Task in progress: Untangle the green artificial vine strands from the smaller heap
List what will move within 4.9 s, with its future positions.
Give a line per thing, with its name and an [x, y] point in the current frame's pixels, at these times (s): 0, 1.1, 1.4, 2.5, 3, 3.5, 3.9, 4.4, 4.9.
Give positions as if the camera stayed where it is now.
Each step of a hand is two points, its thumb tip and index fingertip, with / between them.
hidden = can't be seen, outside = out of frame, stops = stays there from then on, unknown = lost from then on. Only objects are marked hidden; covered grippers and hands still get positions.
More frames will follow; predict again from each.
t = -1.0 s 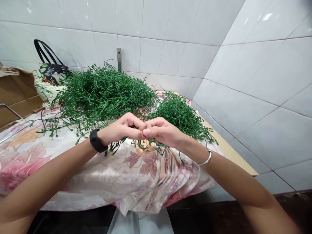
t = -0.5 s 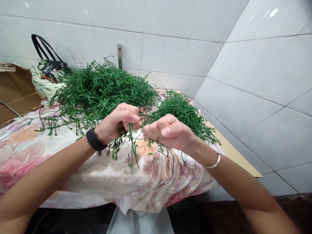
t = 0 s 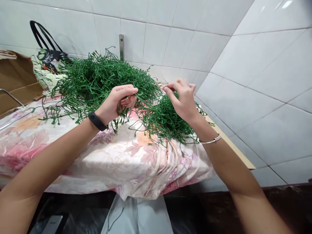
bunch of green artificial vine strands: [128, 109] [126, 116] [123, 115] [125, 116] [126, 112] [130, 111] [135, 117] [132, 115] [137, 116]
left hand: [137, 91]/[128, 98] [141, 103]/[133, 108] [140, 103]/[134, 108] [140, 105]/[133, 109] [136, 96]/[136, 105] [140, 97]/[141, 97] [148, 107]/[152, 104] [143, 101]/[144, 98] [147, 113]/[149, 104]
right hand: [165, 88]/[164, 91] outside unknown

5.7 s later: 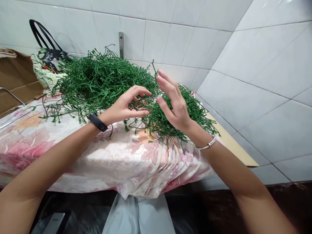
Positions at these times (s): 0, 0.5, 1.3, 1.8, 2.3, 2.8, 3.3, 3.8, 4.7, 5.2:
bunch of green artificial vine strands: [141, 104] [139, 109] [148, 102] [147, 98] [148, 99] [147, 103] [146, 102] [141, 101] [143, 103] [143, 104]
left hand: [149, 114]/[152, 96] [149, 106]/[145, 106] [150, 107]/[148, 105] [146, 106]/[144, 104] [146, 108]/[143, 107] [149, 108]/[142, 111] [148, 106]/[141, 110] [141, 100]/[138, 103] [148, 100]/[144, 105] [148, 101]/[140, 106]
right hand: [162, 99]/[156, 77] [162, 99]/[159, 83] [155, 105]/[155, 107] [152, 107]/[152, 103] [151, 108]/[147, 108] [151, 108]/[151, 112] [150, 108]/[148, 109] [155, 99]/[154, 99] [152, 109]/[147, 105] [150, 109]/[148, 107]

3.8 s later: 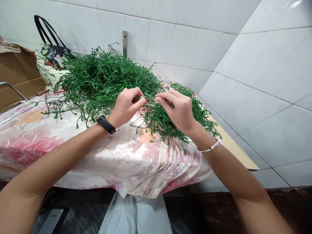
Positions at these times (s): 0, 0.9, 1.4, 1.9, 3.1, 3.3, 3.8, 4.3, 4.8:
bunch of green artificial vine strands: [144, 101] [146, 103] [145, 104] [145, 104] [136, 97] [140, 104] [137, 109] [143, 107] [146, 105]
left hand: [144, 99]/[141, 103] [151, 100]/[147, 105] [150, 101]/[143, 105] [150, 100]/[145, 103] [144, 88]/[140, 93] [150, 95]/[147, 99] [145, 89]/[148, 92] [147, 91]/[156, 82] [146, 91]/[155, 87]
right hand: [158, 99]/[157, 99] [154, 109]/[150, 105] [153, 109]/[151, 107] [154, 109]/[150, 108] [165, 96]/[165, 91] [147, 115]/[150, 112] [142, 130]/[145, 130] [147, 113]/[148, 116] [155, 104]/[155, 106]

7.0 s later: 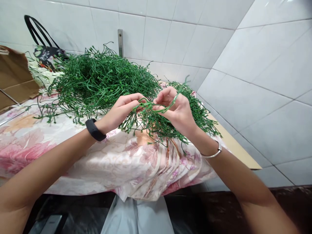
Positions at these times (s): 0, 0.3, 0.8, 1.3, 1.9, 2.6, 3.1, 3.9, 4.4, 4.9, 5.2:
bunch of green artificial vine strands: [145, 107] [140, 114] [146, 127] [142, 135] [138, 134] [140, 110] [133, 103] [128, 94] [107, 82] [92, 73] [99, 74]
left hand: [144, 102]/[148, 107] [150, 107]/[150, 106] [151, 119]/[149, 116] [152, 126]/[148, 124] [148, 127]/[142, 127] [148, 114]/[149, 117] [142, 105]/[138, 112] [147, 100]/[148, 98] [113, 63]/[125, 74] [83, 43]/[101, 57] [94, 49]/[108, 61]
right hand: [153, 107]/[158, 101] [153, 104]/[151, 100] [149, 124]/[153, 117] [148, 132]/[154, 126] [151, 128]/[150, 130] [158, 112]/[161, 121] [160, 110]/[164, 119] [160, 100]/[154, 102] [162, 99]/[162, 105] [162, 107]/[163, 110] [160, 104]/[157, 101]

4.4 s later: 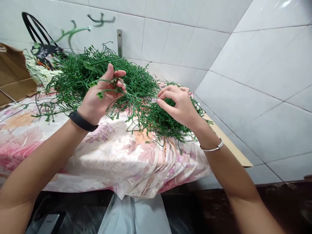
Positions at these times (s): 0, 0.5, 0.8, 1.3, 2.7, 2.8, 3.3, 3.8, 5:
bunch of green artificial vine strands: [106, 81] [92, 72] [99, 74] [127, 95] [146, 108] stops
left hand: [113, 63]/[123, 74] [84, 43]/[101, 57] [94, 49]/[108, 61] [137, 94]/[133, 98] [143, 112]/[140, 113] [143, 112]/[141, 113] [145, 113]/[145, 113] [143, 110]/[141, 114] [147, 109]/[149, 105]
right hand: [160, 99]/[160, 105] [160, 107]/[160, 109] [158, 104]/[155, 101] [152, 104]/[148, 107] [149, 112]/[153, 115] [148, 113]/[154, 116] [146, 113]/[150, 114] [154, 107]/[158, 112] [150, 109]/[151, 113]

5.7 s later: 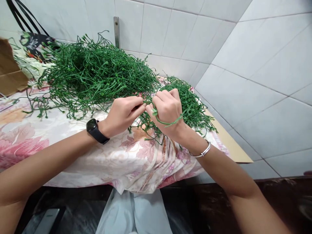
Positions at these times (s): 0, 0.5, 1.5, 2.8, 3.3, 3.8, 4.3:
bunch of green artificial vine strands: [147, 107] [147, 109] [145, 106] [147, 106] [144, 106] [118, 76] [120, 76]
left hand: [144, 105]/[135, 113] [144, 106]/[135, 114] [143, 99]/[143, 97] [143, 102]/[137, 110] [141, 101]/[138, 108] [119, 73]/[120, 81] [118, 73]/[120, 81]
right hand: [144, 103]/[152, 105] [143, 101]/[151, 104] [149, 96]/[149, 100] [142, 103]/[149, 107] [168, 82]/[165, 89] [175, 82]/[173, 82] [187, 64]/[185, 64]

